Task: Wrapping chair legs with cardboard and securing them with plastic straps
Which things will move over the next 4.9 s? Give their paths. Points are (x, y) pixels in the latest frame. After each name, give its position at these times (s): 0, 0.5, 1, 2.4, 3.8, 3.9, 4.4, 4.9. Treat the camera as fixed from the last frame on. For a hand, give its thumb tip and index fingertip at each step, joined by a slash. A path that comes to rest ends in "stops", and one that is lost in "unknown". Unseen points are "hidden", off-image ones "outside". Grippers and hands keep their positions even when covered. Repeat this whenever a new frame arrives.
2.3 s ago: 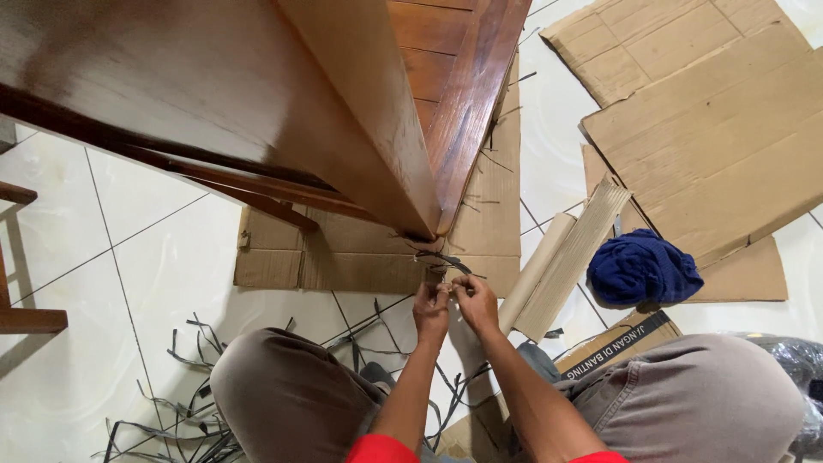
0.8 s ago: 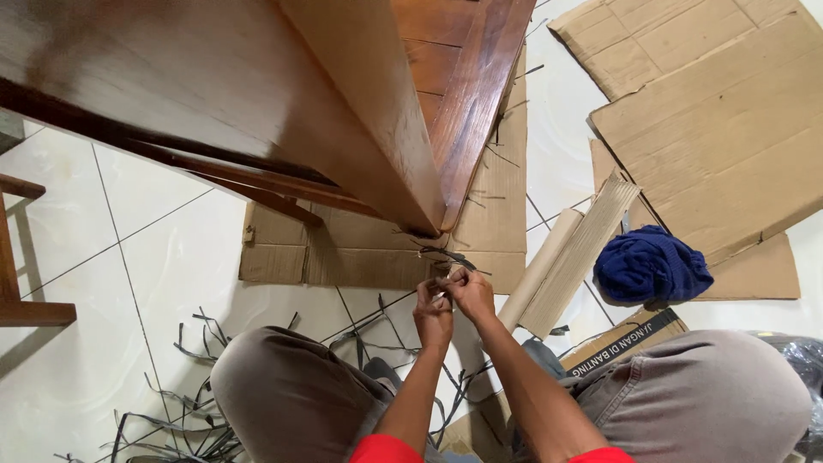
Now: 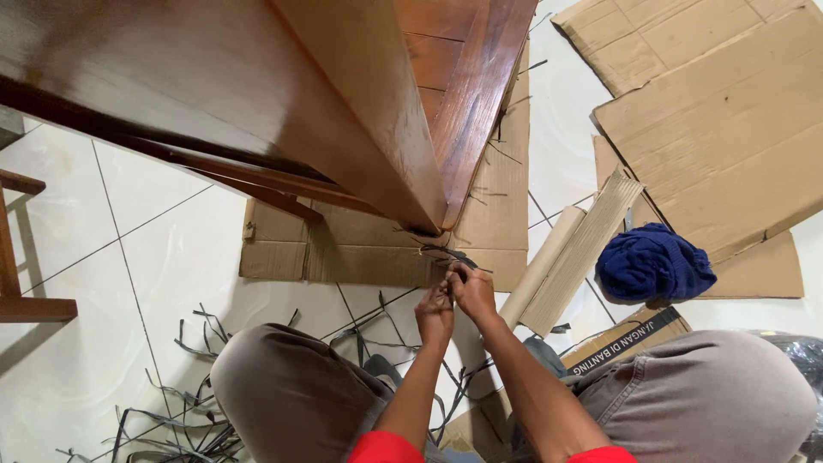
black plastic strap: (447, 286) (440, 278) (446, 271) (443, 273) (447, 275) (447, 275) (449, 272) (452, 269)
left hand: (446, 295)/(450, 289) (432, 278)/(435, 279) (435, 269)/(441, 275) (442, 271)/(442, 274) (445, 278)/(444, 275) (445, 278)/(445, 275) (441, 272)/(439, 272) (429, 271)/(438, 263)
right hand: (449, 277)/(447, 272) (456, 284)/(446, 276) (451, 276)/(447, 272) (450, 280)/(449, 276) (450, 281)/(451, 280) (452, 280)/(449, 279) (461, 278)/(459, 276) (471, 273)/(465, 269)

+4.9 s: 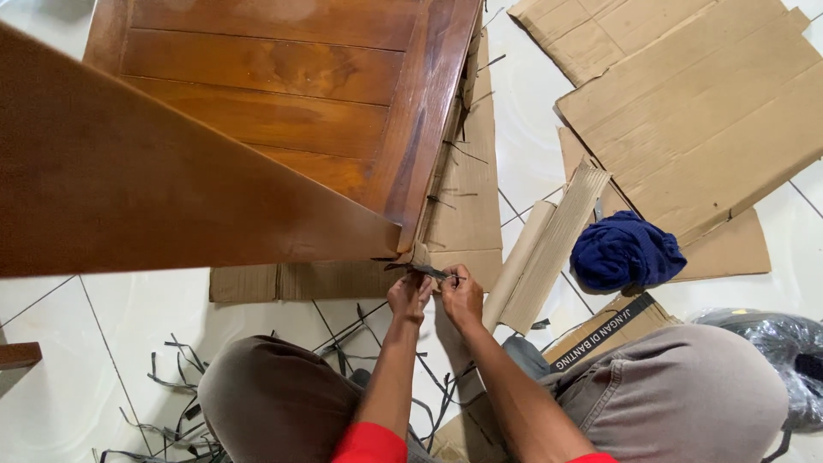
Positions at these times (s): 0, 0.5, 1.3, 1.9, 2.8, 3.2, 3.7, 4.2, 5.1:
wooden chair: (257, 135) (257, 135) (257, 135) (215, 113) (203, 80) (224, 72) (256, 68) (284, 70) (316, 110)
black plastic strap: (432, 274) (435, 272) (406, 290) hidden hidden hidden hidden hidden hidden
left hand: (410, 277)/(419, 268) (414, 270)/(412, 270) (244, 223)/(258, 230) (31, 203)/(67, 186) (95, 187)/(117, 170) (161, 205)/(169, 193) (243, 215)/(205, 210) (249, 223)/(230, 215) (423, 295)/(385, 241)
right hand: (449, 280)/(443, 276) (449, 286)/(451, 284) (460, 199)/(463, 186) (358, 252)/(359, 206) (418, 91)/(403, 69) (498, 21)/outside (431, 109)/(472, 73) (382, 125)/(428, 98) (472, 74)/(479, 64)

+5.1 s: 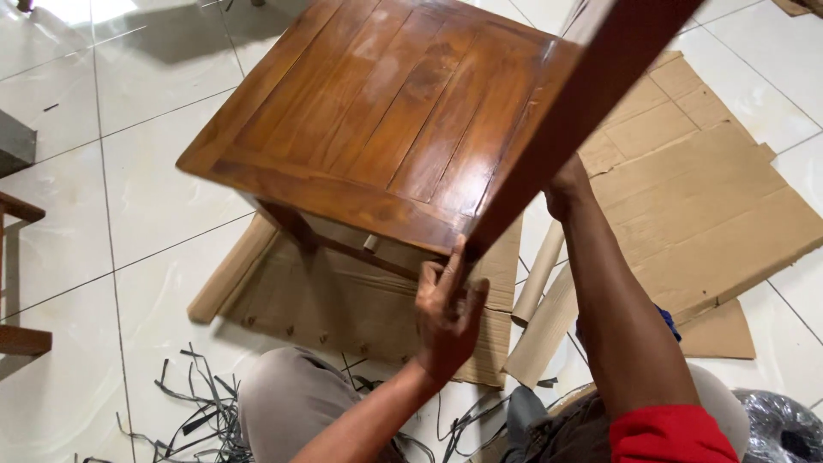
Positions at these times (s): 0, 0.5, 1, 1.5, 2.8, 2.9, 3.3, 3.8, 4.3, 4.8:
curled corrugated cardboard sheet: (547, 322) (547, 322) (593, 292) (582, 312) (486, 292) (488, 290) (493, 283) (495, 277) (494, 272) (481, 272)
left hand: (489, 285)/(464, 239) (496, 317)/(475, 296) (523, 336)/(521, 329) (502, 333)/(503, 327) (464, 299)/(456, 293) (462, 296)/(452, 291) (462, 296)/(453, 268) (483, 285)/(474, 279) (451, 298)/(444, 292) (477, 281)/(470, 278)
right hand: (528, 136)/(530, 131) (536, 244)/(534, 247) (530, 338)/(542, 339) (559, 329)/(572, 327) (486, 291)/(487, 280) (490, 287)/(491, 269) (466, 285)/(499, 252) (452, 271)/(479, 254) (456, 272)/(481, 254) (449, 276)/(482, 245)

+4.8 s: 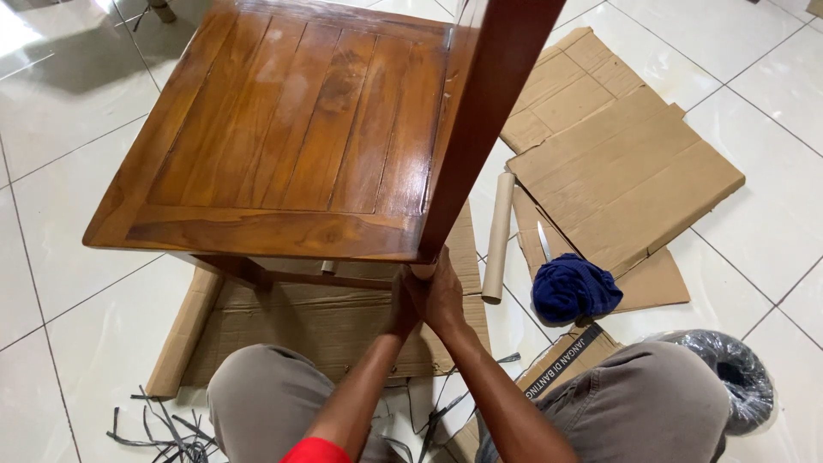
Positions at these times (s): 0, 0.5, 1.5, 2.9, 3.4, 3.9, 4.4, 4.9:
curled corrugated cardboard sheet: (422, 273) (420, 277) (411, 285) (417, 291) (418, 294) (409, 288) stops
black plastic strap: hidden hidden hidden hidden hidden (434, 377) (389, 358) (362, 326)
left hand: (433, 278)/(426, 276) (433, 275)/(423, 273) (431, 289)/(403, 259) (409, 286)/(405, 266) (427, 320)/(404, 278) (391, 322)/(384, 298) (365, 333)/(361, 320) (360, 325)/(366, 324)
right hand: (399, 280)/(427, 244) (401, 281)/(429, 238) (419, 290)/(437, 244) (436, 307)/(444, 257) (426, 319)/(452, 269) (437, 355)/(447, 356) (395, 358)/(400, 354) (362, 299)/(363, 303)

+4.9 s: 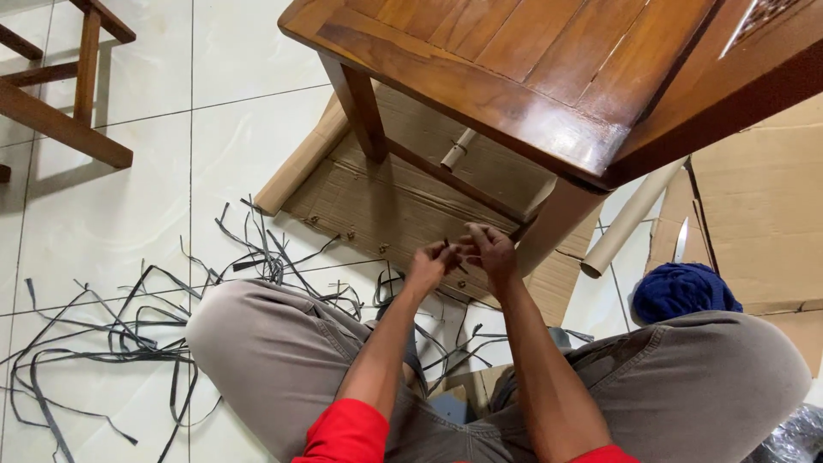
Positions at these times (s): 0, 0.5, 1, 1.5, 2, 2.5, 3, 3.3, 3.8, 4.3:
black plastic strap: (455, 250) (460, 245) (482, 248) (478, 245) (476, 246) (464, 240) (493, 250) (516, 261) (569, 255) (585, 208)
left hand: (453, 248)/(457, 250) (439, 223)/(444, 227) (466, 216)/(462, 217) (461, 214)/(455, 218) (450, 214)/(446, 215) (456, 216)/(452, 218) (495, 235)/(489, 230) (525, 236)/(515, 203) (544, 223)/(541, 215) (540, 202)/(539, 194)
right hand: (470, 225)/(467, 228) (476, 253)/(474, 263) (498, 272)/(501, 276) (496, 265)/(492, 278) (501, 264)/(500, 275) (490, 278)/(493, 284) (494, 257)/(489, 260) (521, 259)/(519, 265) (562, 261)/(577, 254) (557, 191)/(578, 191)

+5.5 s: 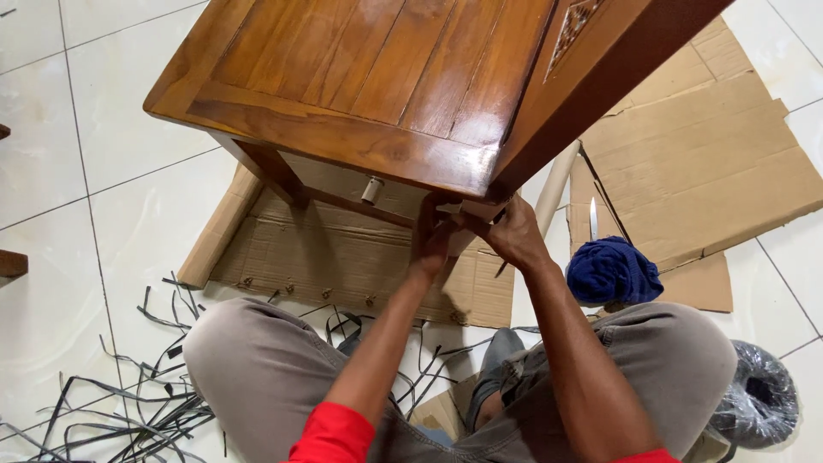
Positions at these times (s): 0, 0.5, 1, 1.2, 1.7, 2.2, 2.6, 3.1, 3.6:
black plastic strap: (496, 225) (496, 220) (450, 204) (449, 208) (443, 211) (446, 215) (457, 219) (481, 228) (485, 230)
left hand: (461, 214)/(454, 198) (457, 202)/(452, 204) (406, 207)/(413, 189) (418, 210)/(432, 211) (435, 217)/(444, 213) (413, 218)/(394, 199) (454, 231)/(452, 214) (471, 234)/(468, 224) (470, 229)/(468, 224)
right hand: (464, 222)/(479, 195) (460, 219)/(474, 192) (464, 217)/(478, 199) (463, 216)/(479, 199) (462, 218)/(476, 201) (462, 217)/(480, 203) (466, 212)/(484, 189) (461, 220)/(483, 208) (475, 227)/(482, 213)

